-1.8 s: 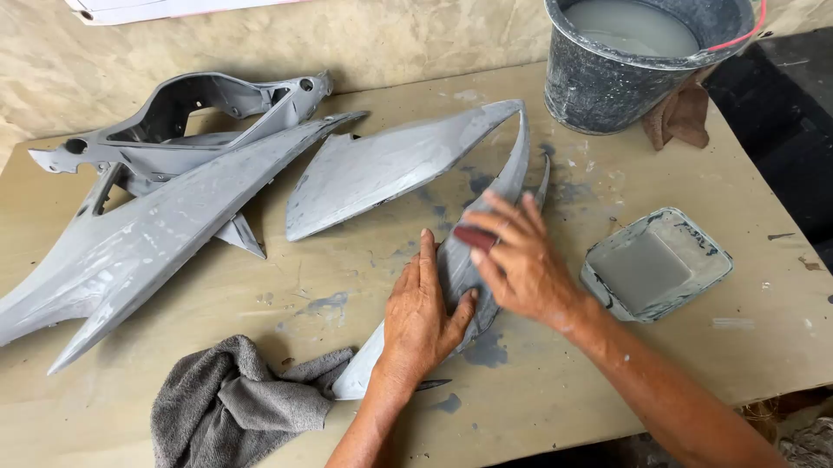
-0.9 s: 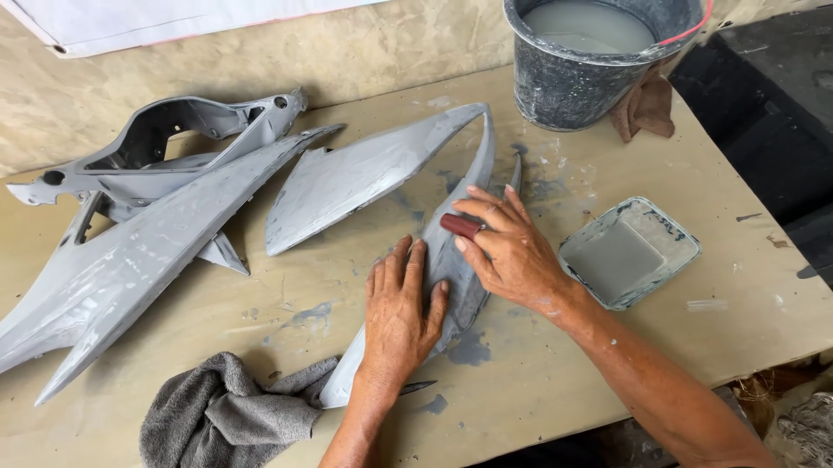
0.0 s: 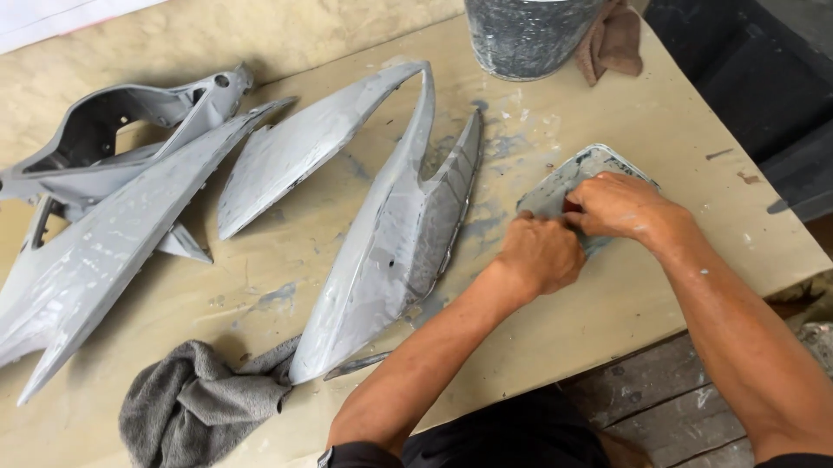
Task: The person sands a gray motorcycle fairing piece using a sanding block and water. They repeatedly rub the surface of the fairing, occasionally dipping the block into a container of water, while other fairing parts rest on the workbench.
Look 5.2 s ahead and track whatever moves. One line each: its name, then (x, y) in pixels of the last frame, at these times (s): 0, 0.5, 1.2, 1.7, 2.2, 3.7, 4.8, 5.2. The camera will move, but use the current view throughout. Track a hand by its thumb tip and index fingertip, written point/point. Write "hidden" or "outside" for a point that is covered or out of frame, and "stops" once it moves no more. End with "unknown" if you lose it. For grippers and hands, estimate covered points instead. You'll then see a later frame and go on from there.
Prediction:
dark red sanding block: (571, 208) (567, 198) (404, 216) (384, 283) (382, 288) (369, 322) (370, 328) (389, 280)
left hand: (576, 252)/(556, 247) (576, 241)/(554, 237) (338, 238)/(341, 209) (324, 239)/(338, 216) (321, 247)/(333, 221) (322, 249)/(336, 225) (326, 247)/(337, 221) (330, 247)/(339, 217)
right hand: (568, 220)/(588, 223) (573, 206)/(581, 212) (404, 241)/(389, 205) (389, 294)/(366, 273) (388, 293)/(365, 276) (376, 325)/(348, 314) (376, 330)/(353, 318) (396, 285)/(373, 273)

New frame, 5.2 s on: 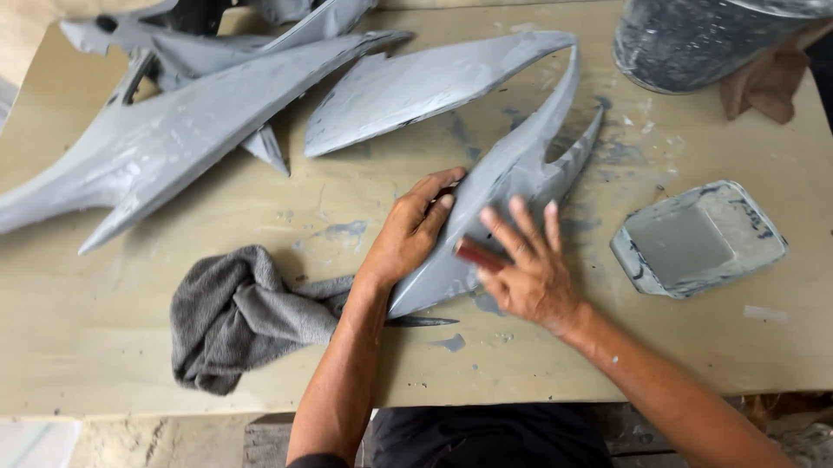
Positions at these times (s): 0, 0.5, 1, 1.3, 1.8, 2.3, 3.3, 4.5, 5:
dark red sanding block: (480, 255) (526, 203) (521, 212) (540, 198) (536, 209) (570, 187) (570, 186) (579, 185) (570, 194)
gray fairing with two curved prongs: (487, 214) (510, 212) (503, 211) (515, 202) stops
left hand: (447, 201)/(465, 174) (480, 206)/(502, 177) (495, 196)/(500, 167) (506, 204)/(508, 161) (514, 218)/(512, 165) (518, 220)/(516, 167) (518, 227)/(517, 168) stops
right hand: (484, 262)/(467, 241) (524, 215)/(520, 194) (519, 224)/(516, 218) (537, 210)/(535, 203) (531, 221)/(530, 213) (559, 195)/(557, 180) (563, 192)/(555, 178) (572, 189)/(566, 181) (563, 198)/(558, 189)

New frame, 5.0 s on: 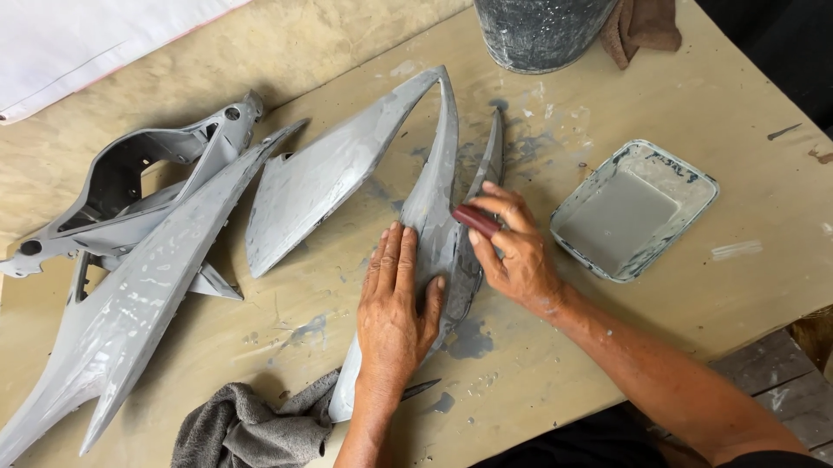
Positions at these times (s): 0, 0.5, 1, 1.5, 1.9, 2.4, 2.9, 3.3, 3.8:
dark red sanding block: (475, 221) (469, 219) (468, 219) (470, 223) (475, 224) (481, 202) (472, 221) stops
right hand: (469, 229)/(463, 220) (463, 230)/(458, 222) (463, 228)/(456, 219) (463, 232)/(454, 220) (469, 233)/(461, 223) (477, 210)/(471, 205) (468, 229)/(467, 224) (469, 222)/(470, 219) (474, 225)/(479, 224)

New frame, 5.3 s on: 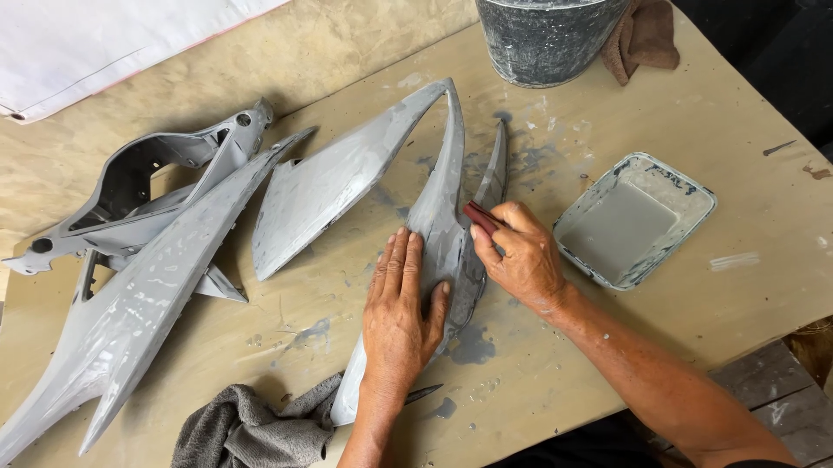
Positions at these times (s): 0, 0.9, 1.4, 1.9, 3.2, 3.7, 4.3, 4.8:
right hand: (474, 227)/(492, 239) (474, 231)/(478, 228) (473, 230)/(473, 230) (472, 245)/(471, 240) (482, 228)/(481, 225) (478, 235)/(479, 232) (479, 235)/(474, 223) (483, 235)/(480, 229)

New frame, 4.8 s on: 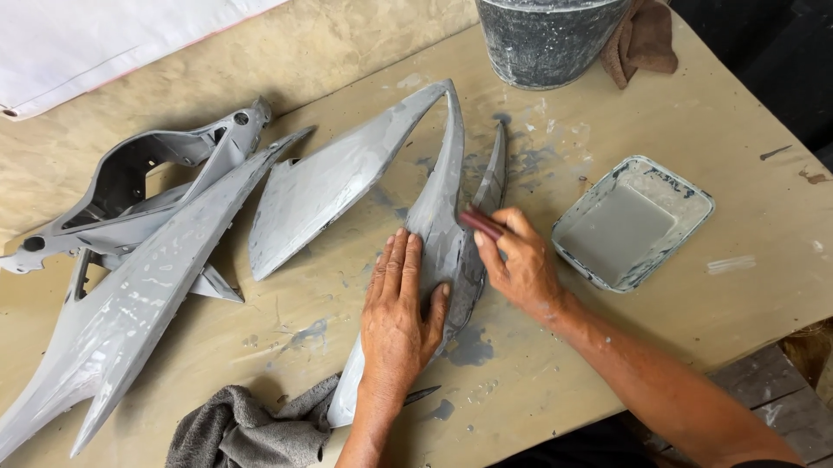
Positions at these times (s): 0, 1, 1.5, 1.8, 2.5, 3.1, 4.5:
dark red sanding block: (480, 224) (476, 229) (470, 233) (466, 240) (467, 260) (477, 227) (479, 229)
right hand: (481, 237)/(478, 230) (474, 244)/(471, 230) (467, 248)/(461, 231) (463, 254)/(458, 237) (465, 274)/(459, 252) (474, 243)/(470, 230) (477, 247)/(474, 236)

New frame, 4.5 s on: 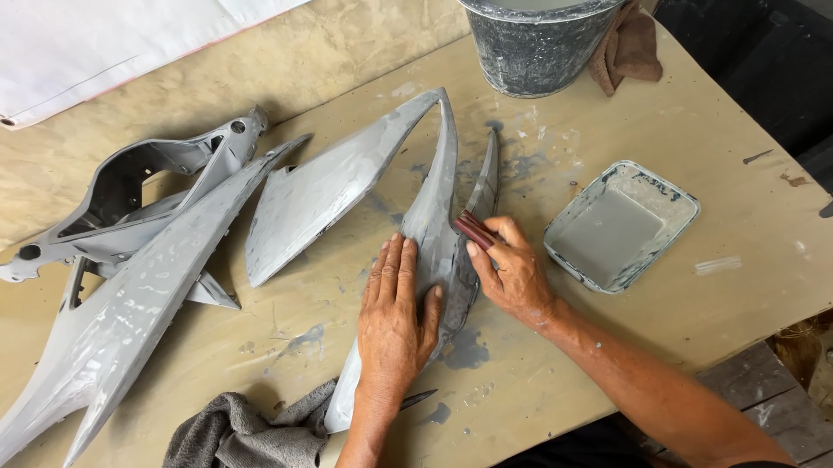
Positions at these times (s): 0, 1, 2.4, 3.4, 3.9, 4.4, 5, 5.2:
dark red sanding block: (474, 230) (474, 230) (479, 228) (459, 245) (457, 249) (468, 230) (462, 234) (474, 208)
gray fairing with two curved prongs: (427, 270) (427, 270) (428, 271) (393, 295) (383, 295) stops
left hand: (438, 289)/(410, 242) (439, 289)/(409, 243) (439, 289)/(411, 243) (409, 341)/(376, 256) (431, 256)/(385, 224) (432, 265)/(432, 235) (430, 270)/(439, 249) (432, 272)/(440, 249)
right hand: (473, 248)/(469, 237) (472, 249)/(466, 235) (476, 241)/(474, 235) (459, 262)/(456, 253) (453, 264)/(458, 255) (466, 240)/(463, 230) (460, 248)/(456, 230) (472, 222)/(469, 207)

